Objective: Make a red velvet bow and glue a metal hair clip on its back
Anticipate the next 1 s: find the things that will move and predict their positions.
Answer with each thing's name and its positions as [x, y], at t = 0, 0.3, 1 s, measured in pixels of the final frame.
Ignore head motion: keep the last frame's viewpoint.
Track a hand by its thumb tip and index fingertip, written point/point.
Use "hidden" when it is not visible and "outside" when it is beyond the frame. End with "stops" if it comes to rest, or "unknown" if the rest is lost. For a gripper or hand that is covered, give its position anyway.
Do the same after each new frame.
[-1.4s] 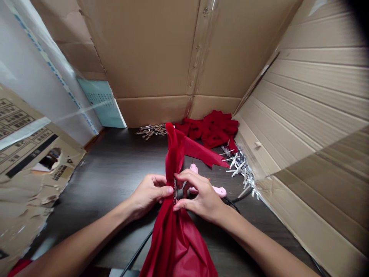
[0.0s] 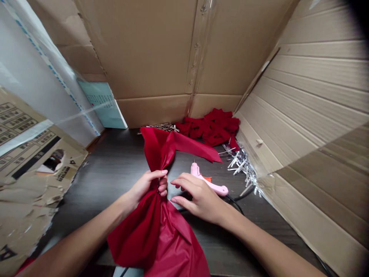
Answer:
red velvet bow: [157, 190] [152, 187] [144, 186]
left hand: [168, 172]/[160, 184] [163, 167]/[158, 175] [154, 167]/[139, 175]
right hand: [172, 200]/[170, 187] [174, 199]/[170, 190] [174, 202]/[172, 198]

